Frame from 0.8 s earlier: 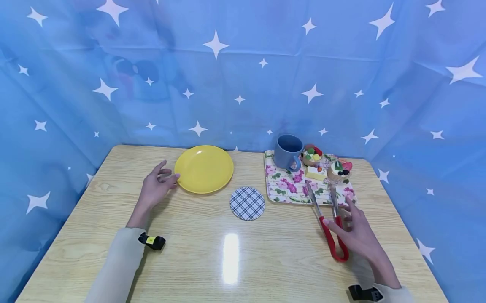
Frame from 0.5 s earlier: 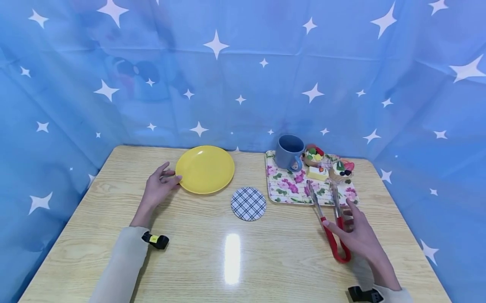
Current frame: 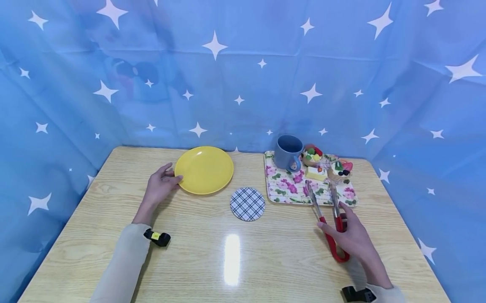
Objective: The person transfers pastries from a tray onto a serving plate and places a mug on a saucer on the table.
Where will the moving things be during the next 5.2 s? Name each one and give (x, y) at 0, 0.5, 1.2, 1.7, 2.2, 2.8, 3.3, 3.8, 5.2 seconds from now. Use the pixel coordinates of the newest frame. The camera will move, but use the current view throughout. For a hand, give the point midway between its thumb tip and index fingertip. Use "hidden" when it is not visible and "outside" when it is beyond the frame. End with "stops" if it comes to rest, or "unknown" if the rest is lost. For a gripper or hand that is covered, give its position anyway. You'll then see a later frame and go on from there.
metal tongs with red handles: (330, 219) (330, 219) (331, 218) (337, 213) (337, 209) (335, 202) (334, 201) (334, 201) (335, 196)
right hand: (336, 212) (336, 215) (337, 218) (341, 213) (342, 208) (340, 203) (338, 201) stops

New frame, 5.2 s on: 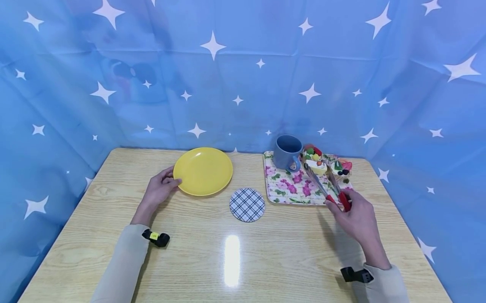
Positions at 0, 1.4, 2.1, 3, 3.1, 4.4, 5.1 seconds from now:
metal tongs with red handles: (335, 196) (328, 191) (315, 190) (304, 189) (303, 189) (283, 186) (273, 185)
yellow cake slice with strawberry: (316, 167) (305, 161) (291, 160) (280, 161) (279, 161) (259, 160) (250, 161)
right hand: (339, 198) (332, 191) (320, 192) (309, 191) (308, 191) (286, 188) (277, 187)

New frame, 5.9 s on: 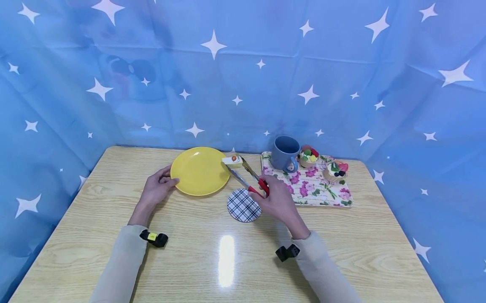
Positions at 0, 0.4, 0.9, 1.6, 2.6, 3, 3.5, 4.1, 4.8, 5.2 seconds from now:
metal tongs with red handles: (256, 184) (250, 183) (241, 180) (234, 179) (223, 173) (219, 172) (216, 170) (216, 171) (219, 171) (222, 173)
yellow cake slice with strawberry: (232, 162) (226, 160) (218, 160) (211, 159) (200, 155) (197, 154) (195, 155) stops
right hand: (259, 187) (253, 185) (245, 185) (238, 181) (227, 174) (222, 171) (220, 172) (220, 174) (225, 173) (227, 175)

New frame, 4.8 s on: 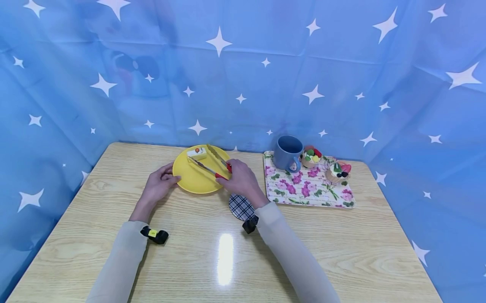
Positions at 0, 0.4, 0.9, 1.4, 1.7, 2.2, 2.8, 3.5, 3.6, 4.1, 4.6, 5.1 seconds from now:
metal tongs with red handles: (222, 170) (224, 172) (228, 173) (233, 174) (238, 176) (245, 177) (258, 177) (275, 177) (277, 178) (285, 178) (294, 177) (302, 178)
right hand: (227, 172) (229, 174) (232, 174) (237, 177) (242, 177) (250, 179) (262, 178) (279, 178) (282, 178) (289, 179) (298, 177) (306, 177)

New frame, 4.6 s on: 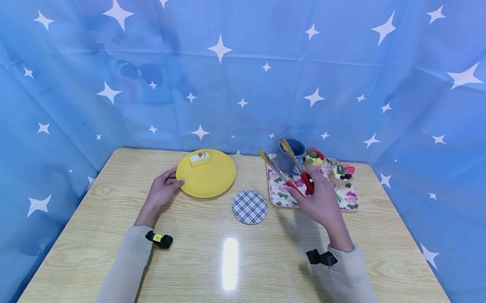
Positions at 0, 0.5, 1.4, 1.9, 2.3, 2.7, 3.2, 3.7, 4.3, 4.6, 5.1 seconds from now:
metal tongs with red handles: (296, 179) (305, 180) (323, 180) (333, 181) (341, 183) (347, 185) (354, 187) (358, 189) (360, 192) stops
right hand: (301, 179) (308, 179) (328, 181) (338, 182) (346, 183) (352, 185) (359, 187) (364, 189) (368, 193) stops

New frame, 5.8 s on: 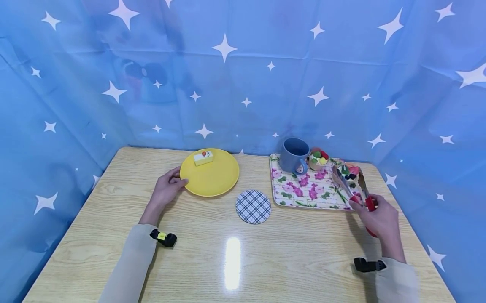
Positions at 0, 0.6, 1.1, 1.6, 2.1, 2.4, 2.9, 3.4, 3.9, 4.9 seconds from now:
metal tongs with red handles: (361, 199) (359, 199) (360, 199) (360, 199) (359, 197) (357, 195) (354, 193) (350, 190) (346, 189) (335, 188)
fruit tart with dark berries: (347, 174) (348, 174) (348, 174) (348, 173) (345, 170) (344, 167) (340, 164) (335, 160) (330, 158) (317, 157)
right hand: (369, 199) (366, 200) (366, 200) (367, 199) (365, 197) (363, 196) (360, 193) (356, 190) (352, 188) (340, 188)

